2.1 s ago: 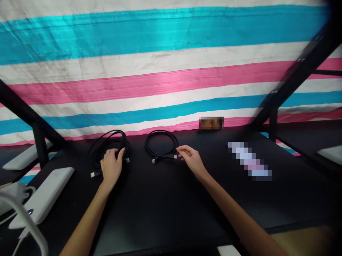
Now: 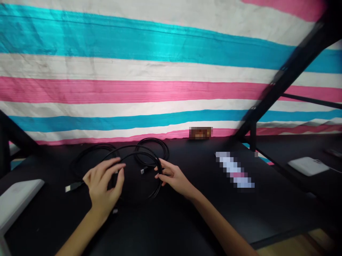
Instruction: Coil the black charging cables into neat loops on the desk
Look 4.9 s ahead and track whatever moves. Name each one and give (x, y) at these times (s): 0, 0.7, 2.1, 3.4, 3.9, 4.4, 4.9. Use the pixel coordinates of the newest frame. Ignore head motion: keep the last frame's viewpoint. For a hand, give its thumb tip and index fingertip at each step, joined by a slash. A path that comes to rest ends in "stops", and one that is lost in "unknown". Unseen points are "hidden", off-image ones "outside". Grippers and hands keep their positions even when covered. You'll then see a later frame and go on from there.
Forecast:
black charging cable: (134, 174) (146, 189) (134, 170) (142, 188) (132, 172) (143, 182) (150, 182)
left hand: (121, 169)/(124, 165) (133, 167)/(128, 178) (71, 154)/(69, 177) (125, 163)/(129, 167) (99, 155)/(106, 165) (115, 159)/(119, 167) (129, 164)/(132, 158)
right hand: (158, 177)/(154, 159) (165, 161)/(163, 167) (173, 155)/(166, 156) (167, 159)/(159, 163) (186, 150)/(172, 153) (174, 154)/(164, 152) (160, 167)/(155, 162)

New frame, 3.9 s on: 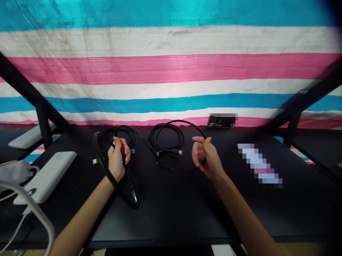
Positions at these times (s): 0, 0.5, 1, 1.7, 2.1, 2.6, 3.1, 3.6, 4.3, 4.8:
black charging cable: (150, 153) (160, 164) (166, 164) (161, 158) (157, 143) (158, 155) (164, 165) (162, 168) (165, 174) (159, 149)
left hand: (119, 135)/(125, 145) (133, 140)/(137, 147) (146, 146)/(148, 141) (134, 142)/(140, 148) (103, 134)/(109, 135) (123, 139)/(125, 139) (144, 146)/(150, 150) (152, 156)/(147, 141) (152, 153)/(158, 155) (117, 135)/(121, 141)
right hand: (207, 136)/(191, 139) (192, 140)/(182, 137) (177, 152)/(171, 147) (194, 139)/(181, 141) (234, 127)/(220, 128) (202, 135)/(190, 132) (181, 148)/(171, 143) (179, 151)/(170, 147) (183, 146)/(179, 155) (195, 138)/(192, 141)

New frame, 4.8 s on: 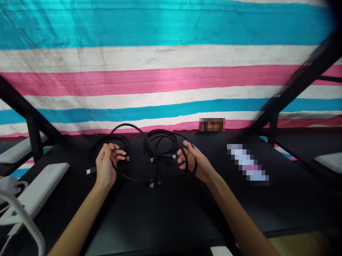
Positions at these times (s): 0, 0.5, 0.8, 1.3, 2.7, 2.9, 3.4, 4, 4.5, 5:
black charging cable: (152, 155) (155, 138) (165, 139) (177, 159) (160, 165) (160, 167) (165, 180) (159, 191) (157, 187) (156, 194)
right hand: (186, 143)/(183, 146) (241, 133)/(221, 131) (271, 136)/(248, 130) (268, 148)/(244, 141) (178, 146)/(177, 158) (179, 147)/(177, 157) (176, 155)/(179, 166) (165, 163)/(162, 150) (165, 162)/(164, 162) (164, 163)/(159, 161)

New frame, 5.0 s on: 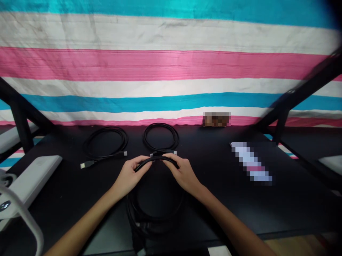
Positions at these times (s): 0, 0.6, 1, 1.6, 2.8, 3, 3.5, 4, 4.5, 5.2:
black charging cable: (156, 193) (169, 159) (178, 149) (168, 172) (160, 178) (158, 184) (157, 177) (158, 187) (154, 171) (160, 153)
left hand: (153, 163)/(154, 161) (125, 148)/(145, 147) (132, 148)/(151, 154) (146, 156)/(151, 168) (129, 146)/(143, 155) (134, 147)/(151, 154) (147, 159)/(147, 146) (150, 162)/(147, 171) (128, 145)/(130, 157) (142, 152)/(145, 161)
right hand: (164, 160)/(159, 158) (190, 143)/(186, 142) (200, 139)/(197, 141) (186, 142)/(180, 143) (180, 146)/(172, 147) (174, 151)/(167, 153) (176, 148)/(170, 139) (167, 158)/(162, 150) (168, 157)/(162, 156) (174, 147)/(173, 147)

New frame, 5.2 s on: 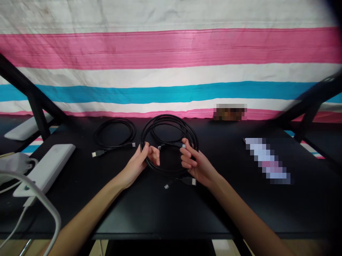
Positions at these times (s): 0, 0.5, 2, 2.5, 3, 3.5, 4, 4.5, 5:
black charging cable: (169, 146) (166, 163) (169, 177) (170, 178) (170, 178) (174, 155) (176, 147) (175, 142) (166, 158)
left hand: (151, 143)/(154, 153) (145, 139)/(155, 142) (152, 146)/(156, 157) (157, 152)/(159, 141) (156, 151)/(158, 142) (161, 156)/(164, 156) (169, 172)/(173, 172) (144, 144)/(163, 163) (154, 147)/(148, 136)
right hand: (184, 140)/(183, 140) (181, 147)/(176, 149) (181, 144)/(172, 143) (181, 143)/(172, 142) (175, 153)/(171, 143) (195, 138)/(197, 143) (200, 134)/(195, 134) (193, 135)/(189, 133) (181, 147)/(177, 144)

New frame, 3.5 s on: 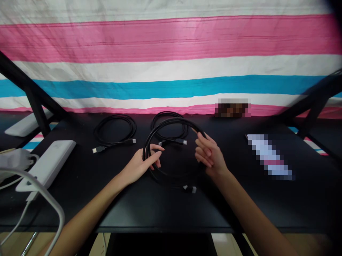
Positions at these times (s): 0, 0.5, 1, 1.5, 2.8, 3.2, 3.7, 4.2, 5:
black charging cable: (175, 151) (177, 143) (176, 138) (167, 154) (174, 170) (174, 170) (163, 156) (158, 150) (167, 140)
left hand: (162, 152)/(165, 152) (170, 168)/(174, 168) (145, 140)/(164, 159) (154, 143)/(149, 132) (157, 147)/(153, 159) (157, 150)/(157, 162) (144, 136)/(144, 149) (139, 133)/(140, 143) (146, 136)/(149, 146)
right hand: (197, 134)/(199, 139) (202, 129)/(196, 129) (195, 131)/(190, 129) (182, 143)/(178, 140) (181, 143)/(180, 143) (183, 143)/(179, 141) (176, 152)/(173, 147) (176, 148)/(173, 149) (191, 135)/(185, 136)

